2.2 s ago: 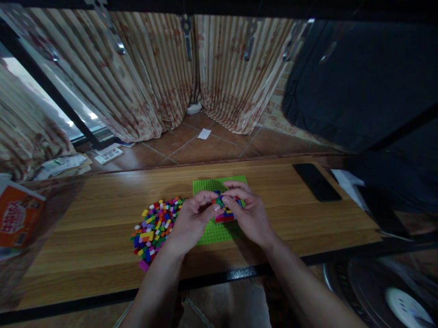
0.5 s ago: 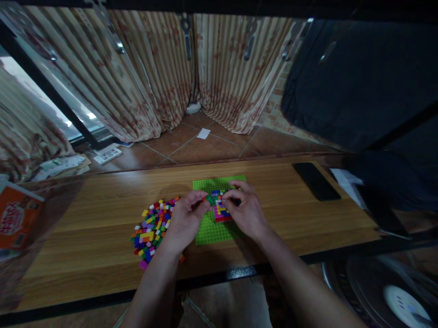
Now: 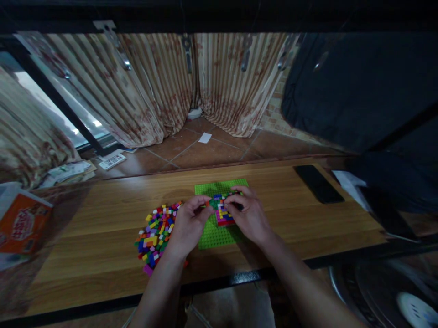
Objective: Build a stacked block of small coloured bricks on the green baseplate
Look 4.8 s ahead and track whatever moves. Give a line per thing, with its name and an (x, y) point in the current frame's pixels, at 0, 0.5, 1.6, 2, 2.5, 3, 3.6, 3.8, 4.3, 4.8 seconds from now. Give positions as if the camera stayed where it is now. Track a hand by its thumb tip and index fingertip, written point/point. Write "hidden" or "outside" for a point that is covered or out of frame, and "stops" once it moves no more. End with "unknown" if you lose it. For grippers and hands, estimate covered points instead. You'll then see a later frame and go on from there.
small green brick: (214, 203) (220, 203) (218, 205) (218, 204) (217, 203) (218, 202) (219, 205) stops
left hand: (216, 208)/(215, 203) (224, 211)/(219, 205) (207, 206)/(213, 204) (212, 207)/(219, 206) (213, 208)/(219, 205) (214, 208)/(219, 204) (215, 209)/(219, 206) (215, 209)/(219, 204) (220, 211)/(223, 205) (220, 212)/(224, 205)
right hand: (227, 203)/(223, 204) (220, 207)/(217, 205) (220, 209)/(218, 206) (218, 207)/(220, 208) (219, 207)/(221, 207) (219, 206)/(219, 204) (222, 208)/(219, 208) (224, 206)/(221, 209) (233, 204)/(228, 205) (226, 207)/(217, 200)

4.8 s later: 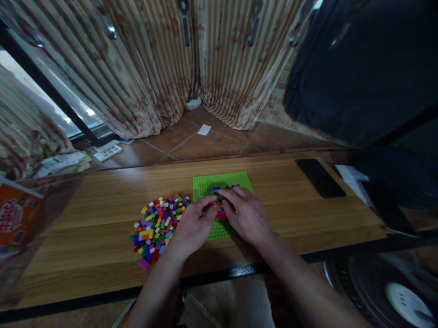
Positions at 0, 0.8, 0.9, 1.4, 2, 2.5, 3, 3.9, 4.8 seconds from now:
left hand: (218, 206)/(223, 199) (217, 204)/(221, 202) (218, 205)/(222, 201) (221, 206)/(220, 200) (217, 205)/(217, 200) (219, 206)/(218, 199) (219, 209)/(217, 201) (220, 210)/(217, 199) (216, 202)/(213, 209)
right hand: (225, 201)/(216, 194) (223, 200)/(216, 193) (224, 199)/(217, 191) (226, 202)/(219, 199) (225, 203)/(219, 199) (225, 204)/(217, 202) (225, 208)/(218, 207) (227, 205)/(219, 201) (215, 203)/(211, 206)

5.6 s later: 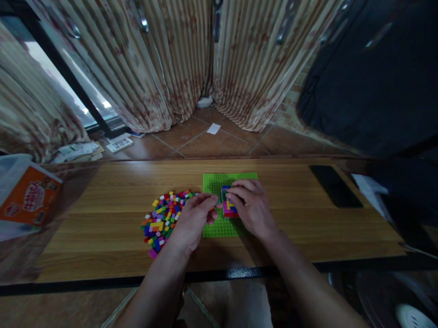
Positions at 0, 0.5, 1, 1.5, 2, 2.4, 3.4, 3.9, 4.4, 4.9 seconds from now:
left hand: (222, 197)/(218, 202) (222, 199)/(222, 197) (233, 203)/(233, 198) (234, 205)/(237, 202) (233, 207)/(240, 202) (234, 207)/(239, 202) (235, 204)/(234, 195) (224, 197)/(222, 192) (231, 208)/(234, 202) (227, 202)/(227, 197)
right hand: (227, 194)/(224, 194) (253, 183)/(250, 188) (242, 194)/(238, 197) (237, 197)/(234, 201) (238, 194)/(239, 199) (236, 194)/(239, 199) (238, 200)/(232, 196) (241, 201)/(235, 201) (238, 201)/(234, 205) (245, 202)/(232, 203)

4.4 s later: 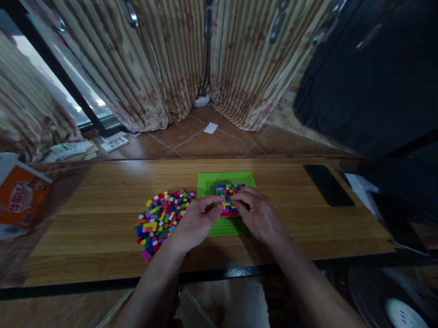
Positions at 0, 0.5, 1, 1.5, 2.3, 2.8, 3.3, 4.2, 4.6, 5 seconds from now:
small orange brick: hidden hidden (212, 198) (222, 201) (223, 197) (223, 196) (222, 193) hidden hidden (225, 197)
left hand: (226, 207)/(229, 202) (221, 201)/(222, 196) (218, 201)/(220, 193) (225, 202)/(227, 194) (217, 203)/(222, 198) (222, 204)/(227, 200) (221, 207)/(229, 201) (216, 206)/(229, 200) (196, 198)/(205, 190) (168, 192)/(174, 186)
right hand: (232, 200)/(229, 204) (240, 201)/(227, 203) (239, 197)/(229, 195) (223, 207)/(217, 201) (226, 201)/(216, 188) (231, 197)/(226, 184) (226, 204)/(222, 200) (226, 208)/(224, 198) (227, 205)/(223, 195) (231, 205)/(225, 196)

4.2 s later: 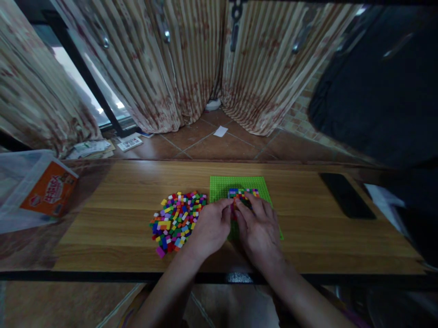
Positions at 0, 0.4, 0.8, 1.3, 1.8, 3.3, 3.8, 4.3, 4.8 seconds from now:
small pink brick: hidden hidden hidden hidden hidden (236, 197) (216, 191) (218, 192) (219, 193)
left hand: (229, 209)/(242, 204) (210, 200)/(218, 193) (182, 192)/(187, 187) (192, 196)/(196, 196) (189, 194)/(192, 196) (241, 196)/(242, 205) (218, 189)/(217, 202) (220, 191)/(220, 202) (224, 195)/(224, 197)
right hand: (238, 211)/(236, 201) (240, 209)/(235, 199) (244, 209)/(238, 200) (251, 208)/(245, 202) (251, 208)/(245, 203) (252, 194)/(245, 192) (240, 203)/(238, 204) (240, 204)/(238, 206) (241, 203)/(238, 208)

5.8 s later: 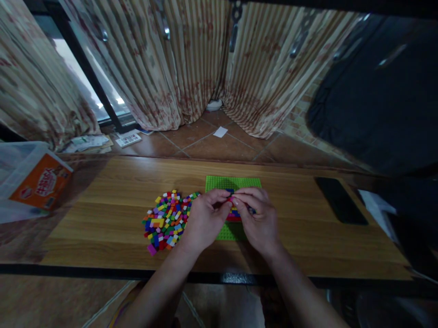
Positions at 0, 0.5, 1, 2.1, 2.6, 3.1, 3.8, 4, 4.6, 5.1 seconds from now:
small red brick: (221, 196) (212, 198) (216, 200) (225, 198) (227, 199) (229, 200) (231, 200) (231, 201) (225, 203) (220, 204)
left hand: (234, 204)/(235, 198) (213, 201)/(217, 202) (217, 203)/(219, 204) (222, 202)/(224, 202) (223, 204)/(224, 206) (231, 203)/(226, 209) (228, 197)/(226, 208) (227, 197)/(225, 207) (194, 177)/(194, 188) (178, 178)/(179, 189)
right hand: (235, 199)/(229, 200) (234, 206)/(231, 208) (231, 205)/(228, 207) (234, 208)/(226, 207) (244, 204)/(236, 202) (246, 204)/(238, 203) (252, 201)/(247, 196) (250, 200)/(246, 197) (224, 213)/(215, 210) (202, 226)/(196, 229)

